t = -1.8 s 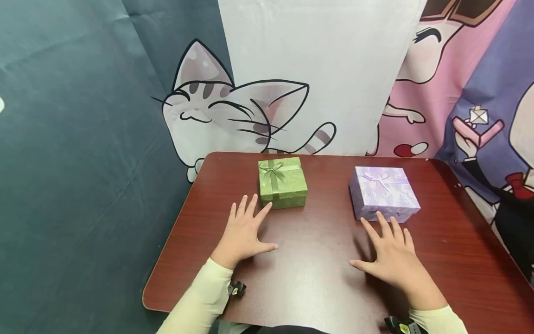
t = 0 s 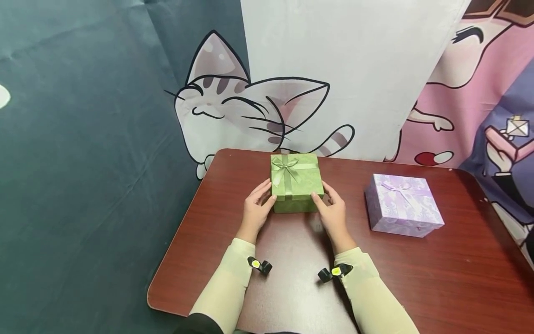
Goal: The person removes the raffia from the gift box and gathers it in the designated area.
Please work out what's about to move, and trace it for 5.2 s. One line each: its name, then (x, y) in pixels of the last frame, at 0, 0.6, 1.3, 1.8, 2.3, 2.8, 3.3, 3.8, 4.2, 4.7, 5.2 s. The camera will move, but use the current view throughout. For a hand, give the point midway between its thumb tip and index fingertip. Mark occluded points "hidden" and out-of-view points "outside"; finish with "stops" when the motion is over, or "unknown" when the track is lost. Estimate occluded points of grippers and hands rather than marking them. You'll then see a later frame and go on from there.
green gift box lid: (296, 176) (294, 197) (292, 250) stops
purple gift box lid: (407, 200) (407, 200) (407, 200) (407, 200) (407, 201) (414, 199) (428, 197) (423, 267) (409, 281) (404, 290) (404, 290)
bunch of red raffia: hidden (296, 183) (296, 183) (296, 183) (296, 183) (296, 183) (296, 183) (296, 183) (296, 183) (296, 183) (283, 183)
left hand: (272, 190) (268, 212) (265, 232) (322, 212) (380, 206) (385, 203) (389, 201) (371, 246) (375, 253) (287, 198) (278, 202)
right hand: (317, 187) (320, 209) (318, 237) (439, 210) (431, 214) (433, 212) (445, 207) (437, 257) (433, 267) (364, 202) (279, 185)

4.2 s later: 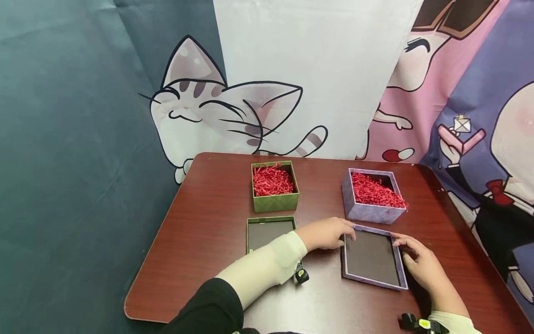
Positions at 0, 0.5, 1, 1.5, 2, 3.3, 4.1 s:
purple gift box lid: (373, 257) (355, 244) stops
bunch of red raffia: (273, 180) (273, 180) (262, 181) (260, 184) (307, 164) (316, 194) (316, 194)
bunch of red raffia: (376, 192) (376, 192) (376, 192) (376, 192) (376, 192) hidden (413, 183)
left hand: (349, 243) (266, 196) (257, 200) stops
right hand: (400, 251) (336, 194) (259, 184) (262, 187) (305, 160) unknown

